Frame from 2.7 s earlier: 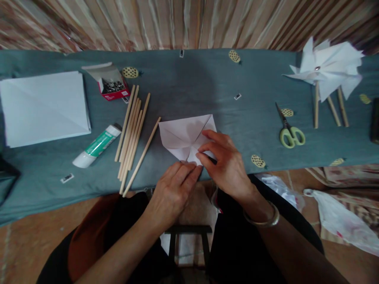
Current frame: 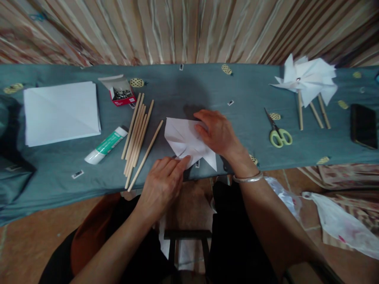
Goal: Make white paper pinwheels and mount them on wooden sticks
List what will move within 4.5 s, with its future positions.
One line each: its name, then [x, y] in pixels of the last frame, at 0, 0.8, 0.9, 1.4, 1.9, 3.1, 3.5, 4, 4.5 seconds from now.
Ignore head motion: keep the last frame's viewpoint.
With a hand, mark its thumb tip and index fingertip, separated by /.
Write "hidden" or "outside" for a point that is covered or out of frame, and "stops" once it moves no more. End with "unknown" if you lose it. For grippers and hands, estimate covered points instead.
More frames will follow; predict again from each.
white paper being folded into a pinwheel: [189, 143] [193, 146] [193, 145] [199, 146] [204, 143] [202, 141] stops
left hand: [182, 171]/[190, 158] [173, 163]/[179, 152] [172, 161]/[178, 150] [171, 148]/[177, 139] [205, 175]/[207, 162] [200, 168]/[204, 162] [204, 172]/[207, 167] [201, 171]/[205, 165] [202, 172]/[207, 162]
right hand: [197, 126]/[191, 116] [210, 131]/[208, 120] [209, 134]/[208, 120] [219, 140]/[217, 132] [225, 145]/[226, 139] [221, 163]/[216, 157] [213, 158]/[212, 157] [208, 150]/[205, 152] [206, 148]/[205, 151]

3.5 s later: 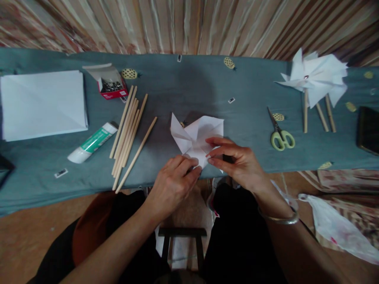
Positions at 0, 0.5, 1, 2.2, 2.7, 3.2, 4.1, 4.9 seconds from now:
right hand: [209, 160]/[208, 159] [205, 152]/[201, 153] [203, 149]/[201, 152] [202, 148]/[201, 150] [202, 149]/[200, 150] [206, 150]/[204, 150] [205, 150]/[203, 153] [206, 150]/[198, 148]

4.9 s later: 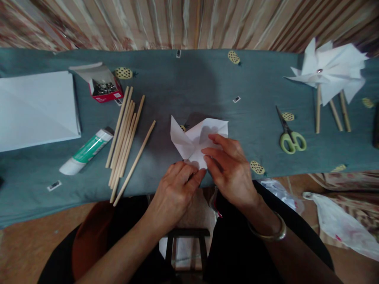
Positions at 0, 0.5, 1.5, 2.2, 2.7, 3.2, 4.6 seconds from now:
white paper being folded into a pinwheel: [198, 144] [198, 143] [198, 147] [200, 144] [194, 150] stops
left hand: [200, 180]/[206, 172] [200, 181]/[206, 171] [202, 181]/[206, 173] [195, 179]/[203, 167] [166, 165]/[176, 155] [198, 190]/[201, 181] [173, 180]/[176, 175]
right hand: [210, 157]/[202, 155] [205, 161]/[196, 154] [220, 151]/[210, 139] [220, 131]/[220, 116] [230, 151]/[224, 143] [231, 148]/[226, 136] [217, 174]/[211, 169]

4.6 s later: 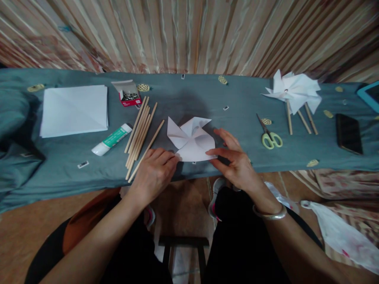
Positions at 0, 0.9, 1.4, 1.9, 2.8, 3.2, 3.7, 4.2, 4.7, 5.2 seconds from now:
left hand: [177, 163]/[178, 160] [191, 169]/[199, 159] [188, 164]/[196, 156] [189, 163]/[194, 154] stops
right hand: [211, 159]/[206, 155] [198, 151]/[196, 152] [197, 148]/[193, 148] [198, 149]/[193, 151] [197, 149]/[190, 151] [197, 149]/[191, 150] [198, 149]/[190, 141] [198, 150]/[190, 141] [197, 150]/[190, 144] [199, 149]/[192, 141]

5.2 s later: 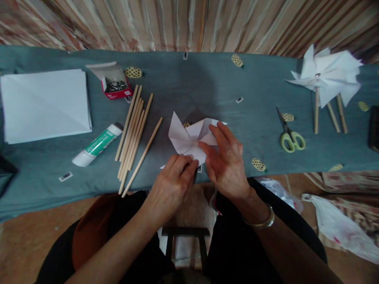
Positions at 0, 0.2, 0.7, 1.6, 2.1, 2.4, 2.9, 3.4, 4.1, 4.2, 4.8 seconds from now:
white paper being folded into a pinwheel: [195, 142] [194, 142] [194, 141] [194, 142] [192, 141] [187, 142] [187, 145] [193, 141] stops
left hand: [195, 173]/[199, 162] [195, 172]/[200, 162] [195, 172]/[200, 162] [195, 172]/[199, 163] [188, 170]/[196, 158] [173, 154]/[182, 144] [171, 151]/[180, 141] [191, 167]/[194, 158] [192, 164]/[194, 156] [191, 162]/[194, 154] [186, 158]/[190, 149]
right hand: [207, 156]/[198, 146] [205, 157]/[197, 148] [204, 157]/[196, 146] [202, 157]/[188, 142] [200, 157]/[191, 147] [197, 155]/[190, 144] [199, 155]/[191, 148] [205, 153]/[196, 145] [201, 156]/[194, 144] [201, 156]/[191, 144] [213, 155]/[199, 140]

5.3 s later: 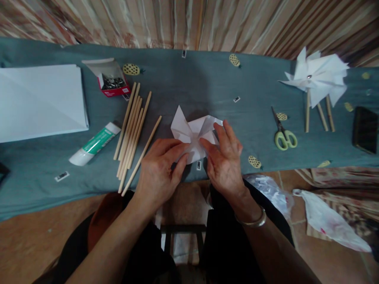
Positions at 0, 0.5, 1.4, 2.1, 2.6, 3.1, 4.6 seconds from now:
left hand: [187, 155]/[190, 147] [187, 154]/[190, 145] [189, 151]/[201, 129] [192, 149]/[200, 127] [186, 148]/[196, 125] [184, 149]/[193, 125] [217, 184]/[212, 189]
right hand: [210, 153]/[200, 141] [202, 149]/[195, 144] [205, 148]/[196, 144] [205, 148]/[196, 142] [205, 145]/[198, 142] [194, 152]/[195, 140] [195, 153]/[191, 141]

